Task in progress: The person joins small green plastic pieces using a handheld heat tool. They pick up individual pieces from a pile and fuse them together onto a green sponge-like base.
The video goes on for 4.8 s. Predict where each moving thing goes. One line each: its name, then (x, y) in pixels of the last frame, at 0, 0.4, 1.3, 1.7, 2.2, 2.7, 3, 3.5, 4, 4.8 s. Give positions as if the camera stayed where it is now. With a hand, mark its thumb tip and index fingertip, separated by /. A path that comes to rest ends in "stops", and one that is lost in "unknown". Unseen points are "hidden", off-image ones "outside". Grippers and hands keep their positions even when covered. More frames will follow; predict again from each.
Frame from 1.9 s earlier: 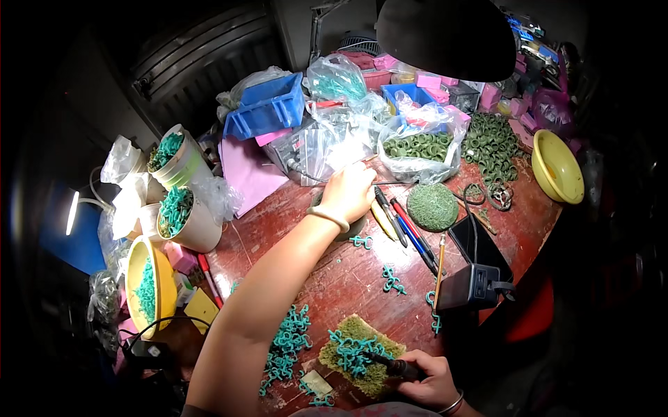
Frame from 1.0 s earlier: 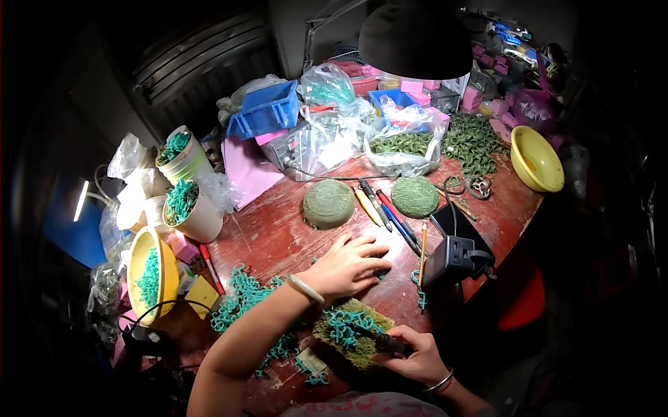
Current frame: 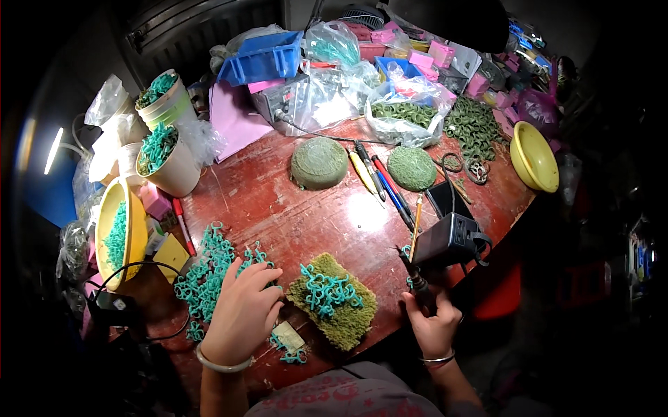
black soldering iron: (420, 288) (426, 285) (384, 281) (374, 326) (365, 305) (363, 306) (363, 306) (378, 310) (377, 313) (372, 314)
teal plastic ring piece: hidden hidden hidden hidden hidden hidden hidden (293, 307) (310, 326) (310, 326)
left hand: (278, 306)/(280, 297) (297, 319)/(298, 308) (272, 305)/(264, 308) (282, 319)/(275, 317) (285, 315)/(280, 307) (282, 316)/(277, 315) (274, 324)/(269, 324) (283, 322)/(279, 319) (251, 330)/(253, 316) (278, 326)/(275, 317)
right hand: (408, 295)/(424, 292) (409, 297)/(419, 296) (361, 301)/(369, 301) (361, 336)/(372, 334) (358, 318)/(363, 313) (355, 319)/(358, 313) (354, 321)/(358, 313) (368, 320)/(375, 314) stops

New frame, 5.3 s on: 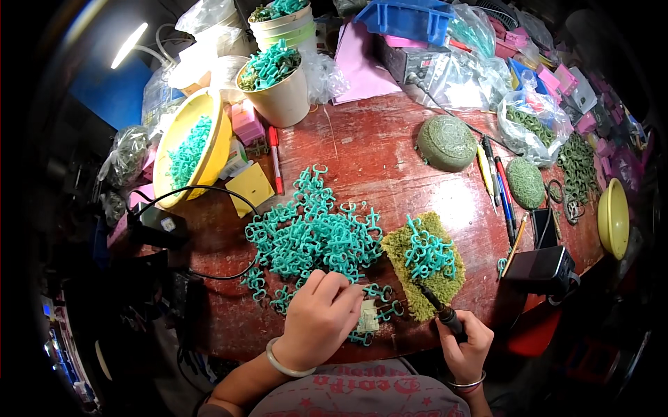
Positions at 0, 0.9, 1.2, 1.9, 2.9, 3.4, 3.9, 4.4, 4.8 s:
black soldering iron: (447, 315) (453, 322) (446, 326) (429, 329) (452, 322) (446, 329) (428, 334) (431, 334) (451, 328)
teal plastic ring piece: (376, 292) (372, 303) stops
left hand: (356, 300)/(360, 293) (367, 317)/(367, 298) (372, 317)/(378, 294) (369, 322)/(376, 292) (373, 322)/(375, 290) (374, 322)/(372, 284) stops
right hand: (441, 323)/(449, 319) (446, 332)/(466, 330) (438, 336)/(458, 331) (419, 339)/(440, 335) (445, 332)/(465, 331) (436, 339)/(457, 335) (419, 345)/(442, 338) (420, 343)/(443, 337) (440, 336)/(462, 333)

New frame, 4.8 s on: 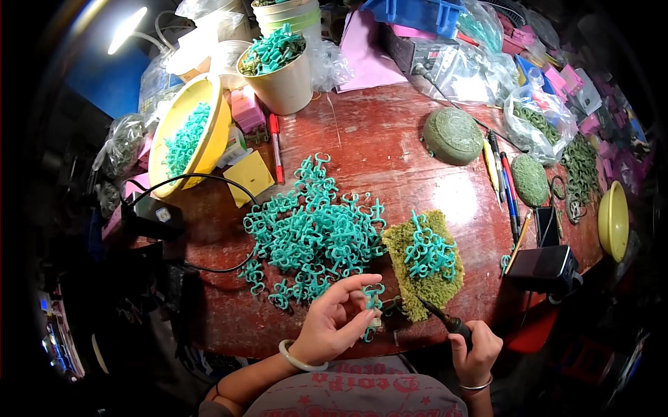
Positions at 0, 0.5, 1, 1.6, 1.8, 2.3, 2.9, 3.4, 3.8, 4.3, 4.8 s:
black soldering iron: (453, 324) (446, 325) (429, 327) (427, 324) (429, 326) (424, 326) (452, 320) (455, 320) (452, 320) stops
teal plastic ring piece: (373, 297) (371, 298) (374, 300) (373, 299) (373, 299) (375, 301) (369, 299) (364, 296) (355, 313) stops
left hand: (374, 315)/(374, 275) (372, 315)/(377, 280) (372, 315)/(379, 281) (371, 315)/(378, 282) (371, 316)/(380, 284) (372, 318)/(383, 285) (370, 317)/(377, 283) (365, 313)/(369, 277) (348, 307)/(340, 308) (343, 287)/(345, 281) (360, 286)/(361, 277)
right hand: (442, 333)/(463, 330) (437, 335)/(460, 332) (417, 337)/(440, 331) (416, 334)/(440, 329) (416, 336)/(440, 331) (413, 337)/(437, 331) (443, 331)/(463, 331) (446, 330)/(467, 330) (446, 329)/(464, 331) stops

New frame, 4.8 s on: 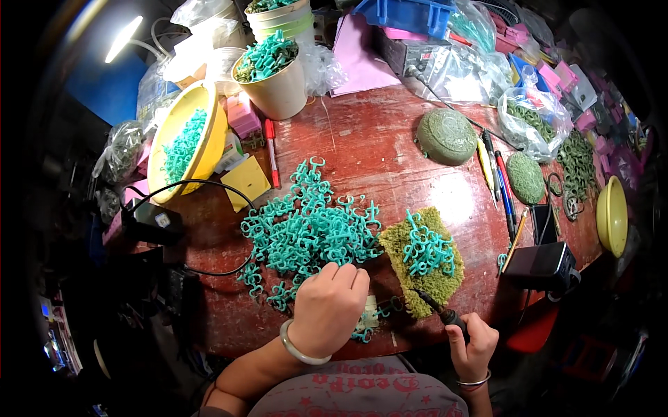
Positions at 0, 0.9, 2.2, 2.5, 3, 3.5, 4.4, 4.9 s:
black soldering iron: (448, 316) (447, 317) (429, 329) (424, 328) (418, 328) (435, 332) (438, 328) (430, 332)
teal plastic ring piece: hidden (332, 285) (369, 307) stops
left hand: (358, 287)/(359, 278) (313, 290)/(307, 285) (369, 324)/(377, 292) (369, 325)/(377, 293) (371, 326)/(378, 294) (369, 326)/(374, 294) (369, 327)/(369, 288) (371, 325)/(369, 285)
right hand: (443, 325)/(459, 327) (441, 325)/(458, 327) (418, 340)/(441, 333) (414, 339)/(438, 334) (409, 340)/(433, 334) (421, 344)/(444, 337) (428, 338)/(450, 333) (419, 344)/(443, 336)

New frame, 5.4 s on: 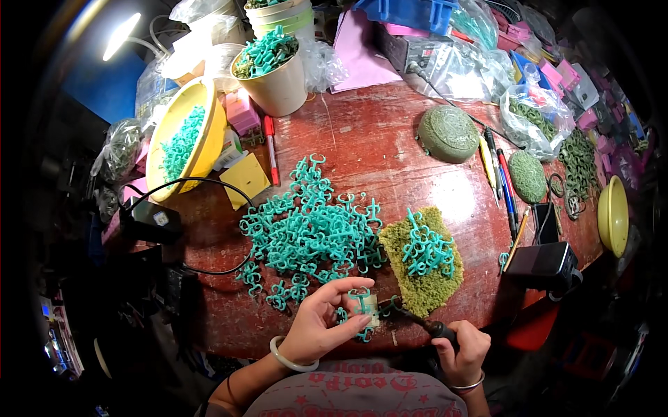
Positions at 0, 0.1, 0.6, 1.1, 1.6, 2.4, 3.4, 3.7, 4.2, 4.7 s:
black soldering iron: (436, 329) (446, 326) (424, 333) hidden hidden (438, 328) (420, 330) (419, 330) (459, 321) (446, 323)

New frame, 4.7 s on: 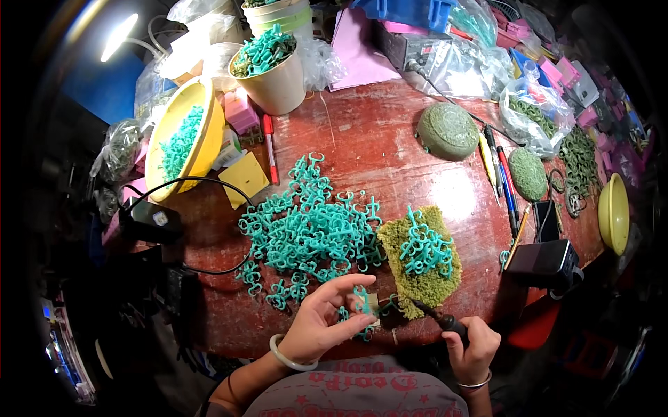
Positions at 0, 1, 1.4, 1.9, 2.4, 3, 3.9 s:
black soldering iron: (447, 322) (438, 323) (457, 319) (429, 329) (426, 328) (450, 318) (449, 318)
teal plastic ring piece: (363, 300) (365, 306) (369, 306) (372, 307) (372, 308) (368, 320) (368, 320)
left hand: (371, 321)/(369, 275) (372, 328)/(372, 285) (373, 327)/(378, 287) (370, 330)/(379, 294) (368, 329)/(380, 292) (334, 314)/(330, 304) (357, 279)/(362, 268)
right hand: (435, 333)/(460, 329) (428, 333)/(451, 329) (445, 327)/(469, 328) (418, 343)/(443, 335) (415, 340)/(441, 333) (441, 329)/(463, 327) (440, 328)/(461, 326)

